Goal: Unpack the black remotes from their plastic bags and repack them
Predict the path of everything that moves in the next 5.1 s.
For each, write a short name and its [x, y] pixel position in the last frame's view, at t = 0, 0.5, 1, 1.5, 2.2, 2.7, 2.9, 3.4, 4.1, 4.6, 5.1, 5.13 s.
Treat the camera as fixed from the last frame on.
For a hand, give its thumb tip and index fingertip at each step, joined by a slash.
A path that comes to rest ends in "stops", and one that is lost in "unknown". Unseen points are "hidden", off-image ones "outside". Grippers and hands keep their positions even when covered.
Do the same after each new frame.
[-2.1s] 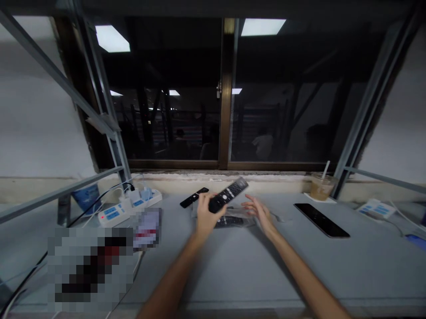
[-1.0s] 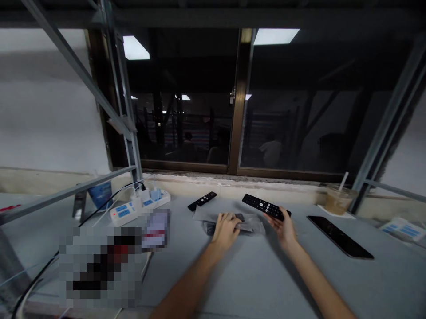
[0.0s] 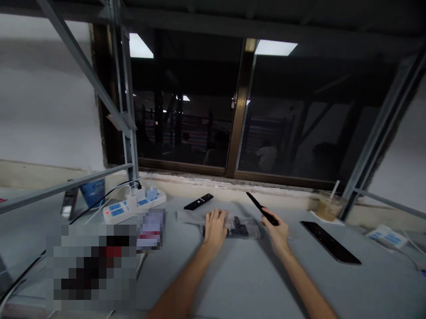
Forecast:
black remote control: [262, 209] [253, 211] [258, 215] [260, 222] [251, 223] [241, 230] [240, 229] [243, 217] [231, 230] [229, 239] stops
clear plastic bag: [202, 219] [201, 220] [202, 218] [206, 220] [201, 225] [202, 226] [204, 226] [224, 221] [240, 229] [238, 237] [235, 240] [235, 241]
left hand: [221, 223]/[228, 214] [219, 223]/[225, 223] [220, 223]/[225, 221] [233, 229]/[234, 223] [238, 232]/[236, 224] [245, 236]/[241, 226] [247, 239]/[241, 222] [237, 227]/[230, 214] [245, 242]/[244, 225] [253, 249]/[253, 229] [256, 256]/[255, 241] [256, 255]/[255, 240]
right hand: [263, 215]/[263, 209] [255, 221]/[251, 218] [271, 211]/[274, 207] [272, 213]/[272, 209] [259, 214]/[258, 212] [246, 233]/[236, 223] [247, 230]/[238, 220] [264, 212]/[251, 210] [248, 230]/[243, 221] [265, 220]/[257, 214] [267, 228]/[268, 219] [267, 229]/[268, 220]

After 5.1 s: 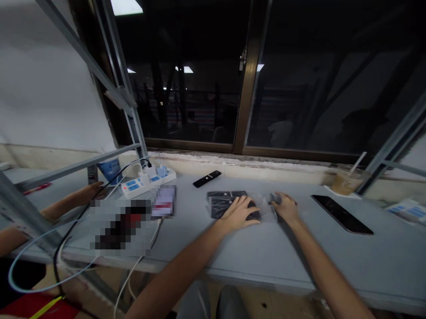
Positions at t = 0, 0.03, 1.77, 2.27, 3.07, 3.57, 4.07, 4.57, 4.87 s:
black remote control: [207, 179] [207, 179] [207, 179] [207, 179] [208, 178] [206, 179] [205, 168] [254, 186] [263, 188]
clear plastic bag: [283, 206] [283, 207] [272, 205] [271, 204] [263, 179] [239, 196] [236, 198] [243, 206] [245, 204]
left hand: [261, 224]/[261, 211] [261, 223]/[261, 211] [219, 186]/[222, 179] [216, 185]/[213, 188] [203, 185]/[206, 178] [202, 186]/[202, 182] [197, 175]/[197, 172] [235, 185]/[235, 179] [249, 197]/[231, 175]
right hand: [274, 201]/[275, 193] [274, 201]/[275, 194] [270, 205]/[264, 201] [268, 204]/[264, 198] [272, 188]/[267, 185] [255, 195]/[251, 194] [254, 193]/[247, 196] [277, 182]/[263, 181] [286, 186]/[277, 184]

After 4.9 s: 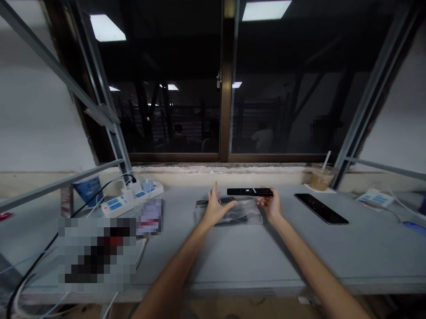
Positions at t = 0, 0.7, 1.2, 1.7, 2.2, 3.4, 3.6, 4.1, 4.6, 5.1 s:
black remote control: [250, 192] [258, 178] [247, 185] [251, 183] [249, 181] [245, 197] [245, 198] [243, 199] [237, 202] [228, 211]
clear plastic bag: [233, 210] [208, 211] [210, 202] [208, 194] [200, 199] [196, 211] [195, 211] [198, 212] [199, 212] [202, 206]
left hand: [236, 202]/[218, 182] [230, 205]/[235, 201] [220, 205]/[219, 204] [209, 198]/[218, 184] [217, 195]/[218, 190] [230, 211]/[228, 204] [231, 210]/[227, 204] [228, 211]/[226, 205] [232, 210]/[228, 204] [235, 213]/[233, 205]
right hand: [270, 188]/[261, 187] [258, 187]/[260, 179] [254, 193]/[251, 186] [262, 196]/[252, 187] [257, 187]/[262, 179] [265, 185]/[256, 188] [263, 188]/[258, 187] [258, 191]/[254, 189] [251, 197]/[248, 193] [240, 212]/[230, 200]

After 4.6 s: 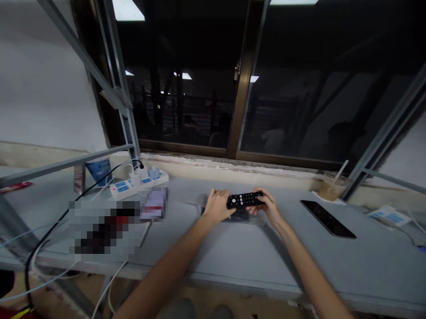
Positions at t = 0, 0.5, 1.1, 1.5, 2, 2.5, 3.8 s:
black remote control: [233, 217] [233, 217] [233, 217] [233, 217] [233, 217] [233, 217] [223, 228]
black remote control: [241, 200] [231, 208] [245, 201] [238, 194] [225, 203] [224, 201] [222, 197]
clear plastic bag: [238, 218] [238, 218] [238, 218] [238, 218] [238, 218] [238, 218] [230, 229]
clear plastic bag: [201, 205] [205, 200] [216, 194] [222, 196] [227, 202] [232, 200] [230, 198]
left hand: [235, 207]/[231, 201] [237, 211]/[236, 203] [238, 207]/[241, 193] [238, 203]/[231, 192] [240, 214]/[242, 197] [237, 203]/[239, 191] [248, 247]/[253, 229]
right hand: [256, 197]/[253, 193] [243, 211]/[234, 198] [256, 198]/[252, 205] [262, 194]/[256, 199] [244, 210]/[240, 199] [257, 192]/[252, 185] [242, 203]/[239, 197]

